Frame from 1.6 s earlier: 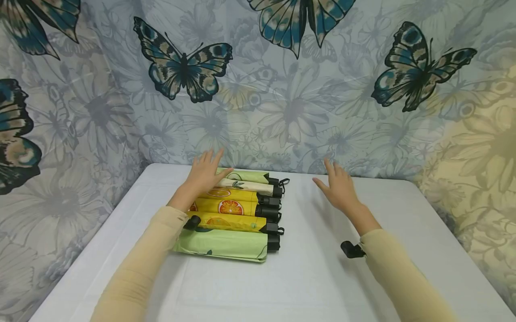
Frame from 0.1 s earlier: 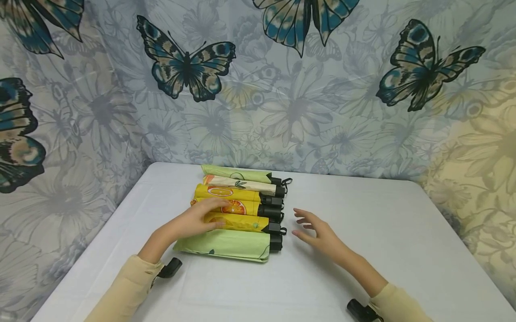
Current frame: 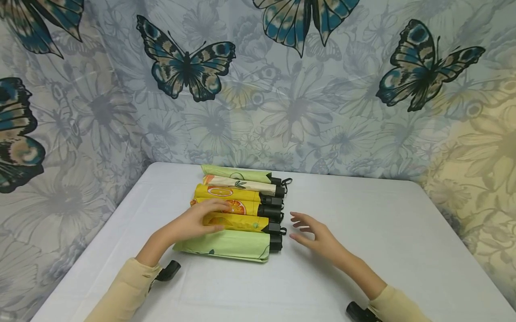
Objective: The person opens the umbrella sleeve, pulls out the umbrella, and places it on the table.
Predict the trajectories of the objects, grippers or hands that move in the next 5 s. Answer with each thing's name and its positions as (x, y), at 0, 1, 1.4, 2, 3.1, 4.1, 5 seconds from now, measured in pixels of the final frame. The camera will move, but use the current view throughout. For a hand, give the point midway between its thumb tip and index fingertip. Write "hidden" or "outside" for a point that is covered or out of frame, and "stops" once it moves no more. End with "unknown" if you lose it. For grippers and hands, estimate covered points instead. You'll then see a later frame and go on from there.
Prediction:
black folded umbrella with yellow tip: (275, 243) (275, 243) (275, 243) (274, 244) (276, 245) (280, 245) (285, 247)
left hand: (235, 220) (234, 240) stops
right hand: (298, 226) (287, 241) (285, 240) (282, 244) (279, 248) (290, 246) (303, 245)

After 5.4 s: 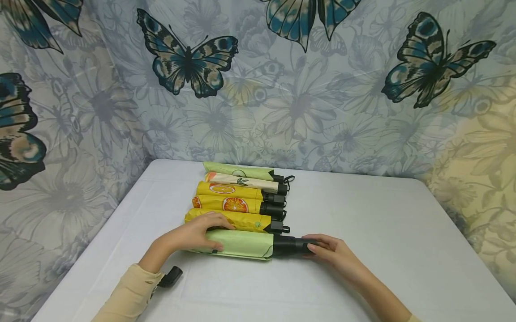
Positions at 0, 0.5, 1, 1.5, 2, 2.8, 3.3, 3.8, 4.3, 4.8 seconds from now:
black folded umbrella with yellow tip: (291, 245) (296, 245) (299, 245) (304, 245) (310, 245) (326, 247) (339, 247) (352, 246) (356, 249) (356, 249)
right hand: (313, 243) (325, 242) (334, 240) (347, 238) (360, 239) (382, 240) unknown

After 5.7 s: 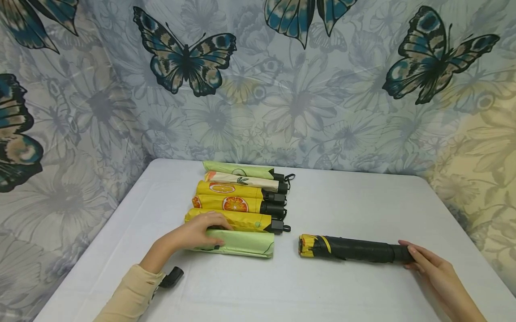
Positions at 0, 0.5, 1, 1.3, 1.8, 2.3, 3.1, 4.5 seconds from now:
left hand: (235, 239) (235, 239) (236, 239) (236, 239) (237, 238) (234, 228) (226, 215) (225, 218)
right hand: (411, 246) (411, 247) (412, 247) (411, 246) (406, 239) (396, 231) (354, 219) (300, 219)

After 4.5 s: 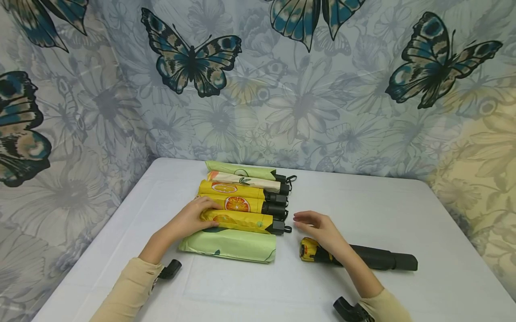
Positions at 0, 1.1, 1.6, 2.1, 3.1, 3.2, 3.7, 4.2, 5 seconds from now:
right hand: (302, 220) (288, 224) (285, 227) (283, 226) (283, 226) (283, 226) (285, 224) (288, 223) (295, 220)

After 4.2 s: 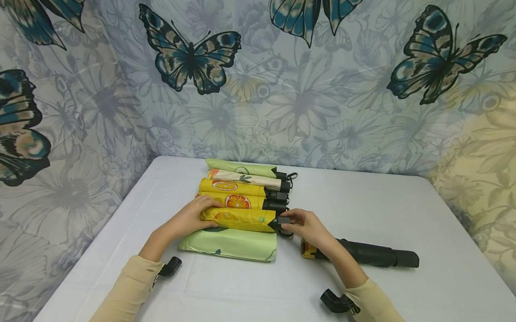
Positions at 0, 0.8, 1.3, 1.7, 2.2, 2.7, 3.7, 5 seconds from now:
black folded umbrella with green tip: (282, 221) (286, 221) (288, 221) (290, 219) (295, 220) (297, 220) (307, 219) (332, 221)
right hand: (289, 221) (296, 218) (301, 216) (306, 215) (314, 214) (317, 214) (339, 213) (388, 214)

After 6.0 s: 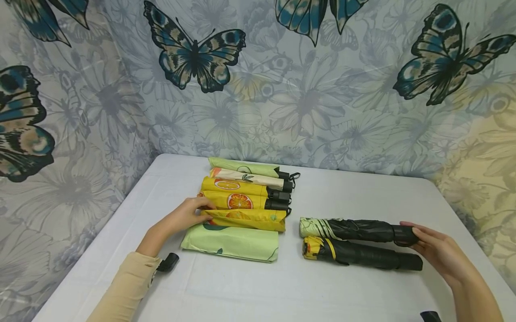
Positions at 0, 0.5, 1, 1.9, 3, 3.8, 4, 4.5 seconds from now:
left hand: (221, 216) (221, 216) (221, 216) (221, 216) (220, 210) (218, 192) (220, 193) (222, 197)
right hand: (417, 227) (412, 232) (408, 233) (405, 233) (402, 216) (358, 195) (343, 192) (312, 193)

